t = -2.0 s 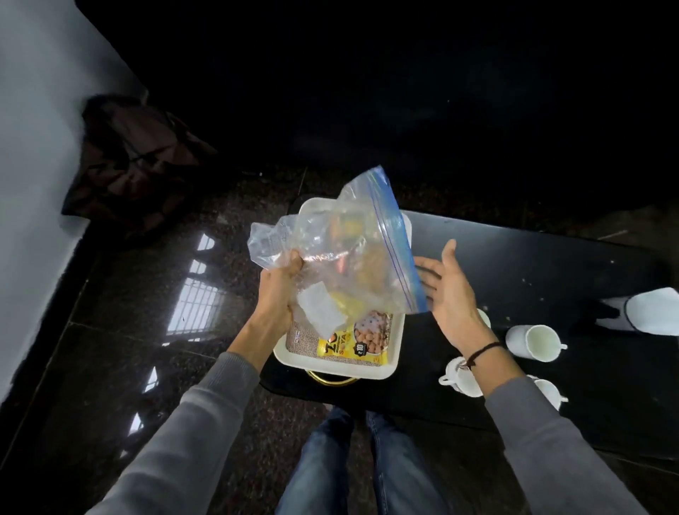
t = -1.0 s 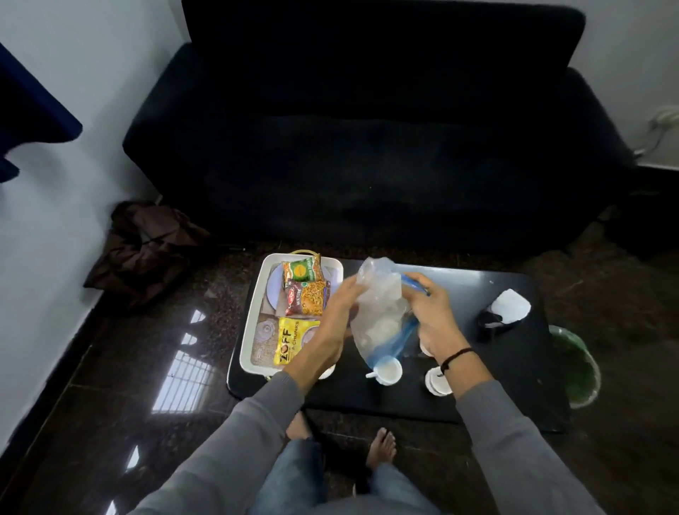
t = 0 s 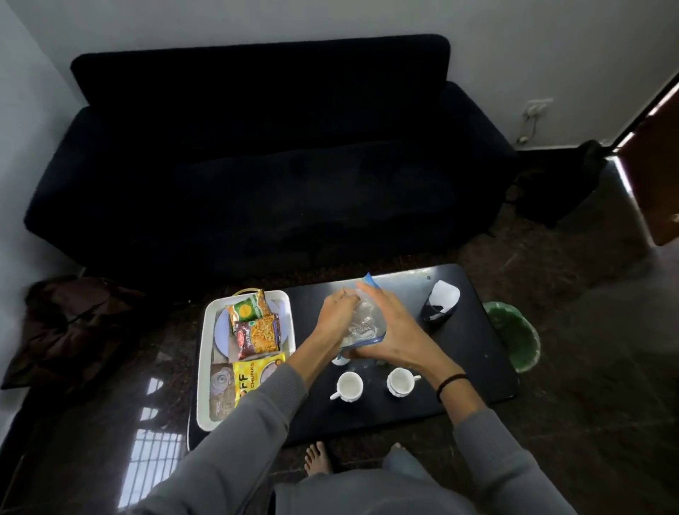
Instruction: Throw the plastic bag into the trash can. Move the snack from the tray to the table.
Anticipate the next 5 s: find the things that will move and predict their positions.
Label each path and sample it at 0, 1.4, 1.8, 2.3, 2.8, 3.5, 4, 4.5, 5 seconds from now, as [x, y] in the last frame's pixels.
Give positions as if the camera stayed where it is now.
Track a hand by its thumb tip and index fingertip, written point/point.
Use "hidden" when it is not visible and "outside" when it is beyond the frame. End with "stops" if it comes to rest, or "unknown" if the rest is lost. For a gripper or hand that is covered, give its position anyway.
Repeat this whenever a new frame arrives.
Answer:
clear plastic zip bag with blue seal: [364, 316] [514, 335] [495, 337] [495, 337] [495, 337] hidden hidden hidden hidden
maroon Haldiram's mixture snack packet: [257, 337] [257, 337] [257, 337] [257, 337] [257, 337] [257, 337] [258, 337] [257, 337] [262, 323]
left hand: [354, 300]/[363, 300] [522, 315]/[516, 317] [513, 309]/[505, 308] [513, 310]/[506, 310] [464, 322]/[459, 317] [288, 339]/[288, 334] [244, 338]/[238, 333] [250, 334]/[242, 333] [255, 322]/[251, 311]
right hand: [345, 352]/[356, 281] [528, 323]/[533, 311] [536, 322]/[539, 316] [516, 323]/[516, 322] [472, 327]/[472, 325] [297, 340]/[295, 339] [263, 327]/[266, 320] [258, 331]/[269, 312] [263, 339]/[268, 326]

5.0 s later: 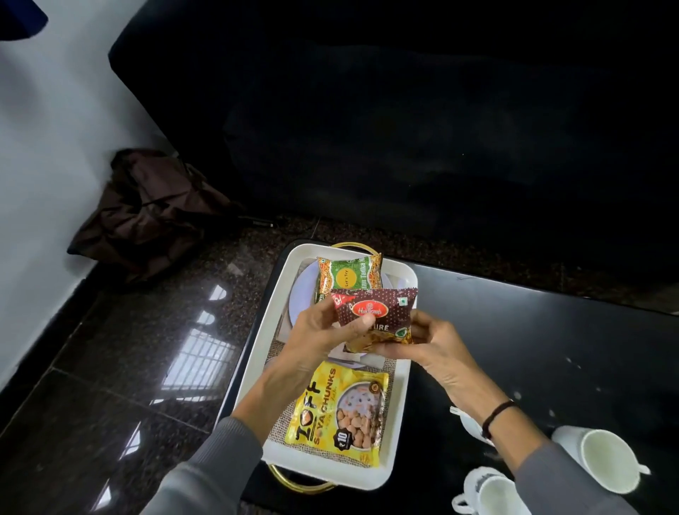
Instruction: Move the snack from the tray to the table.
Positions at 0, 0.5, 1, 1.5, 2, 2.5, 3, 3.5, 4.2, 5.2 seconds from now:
maroon Haldiram's mixture snack packet: [375, 317] [424, 335] [464, 321] [465, 321] [465, 314] stops
green snack packet: [349, 276] [349, 276] [349, 276] [349, 276] [349, 276] [347, 275] [355, 291] [415, 306] [522, 331] [523, 331]
left hand: [373, 323]/[367, 296] [425, 330]/[414, 324] [452, 318]/[435, 303] [448, 329]/[450, 296] [418, 340]/[417, 307] [339, 276]/[323, 275] [358, 286]/[344, 259] [415, 296]/[409, 302] [519, 322]/[497, 311] [476, 336]/[483, 328]
right hand: [374, 354]/[383, 328] [431, 329]/[420, 336] [481, 316]/[483, 319] [475, 326]/[482, 320] [432, 336]/[437, 329] [355, 283]/[375, 272] [363, 317]/[364, 294] [418, 309]/[414, 309] [536, 326]/[530, 324] [507, 332]/[513, 327]

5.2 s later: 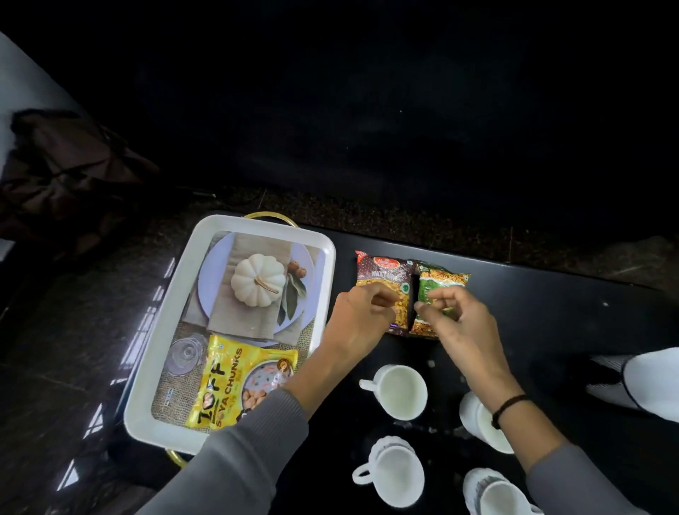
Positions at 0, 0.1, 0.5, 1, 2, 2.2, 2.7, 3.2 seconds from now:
yellow Zoff soya chunks packet: [244, 382] [244, 382] [244, 382] [236, 395] [309, 335] [354, 329] [489, 324] [524, 324]
left hand: [386, 309]/[395, 300] [362, 312]/[369, 302] [209, 345]/[213, 328] [214, 366]/[202, 380] [316, 303]/[309, 299] [360, 295]/[348, 290] [486, 301]/[472, 289] [509, 320]/[500, 291]
right hand: [418, 304]/[425, 298] [385, 308]/[391, 302] [261, 352]/[271, 337] [236, 386]/[254, 367] [318, 315]/[315, 308] [362, 301]/[357, 306] [522, 294]/[497, 307] [550, 306]/[554, 310]

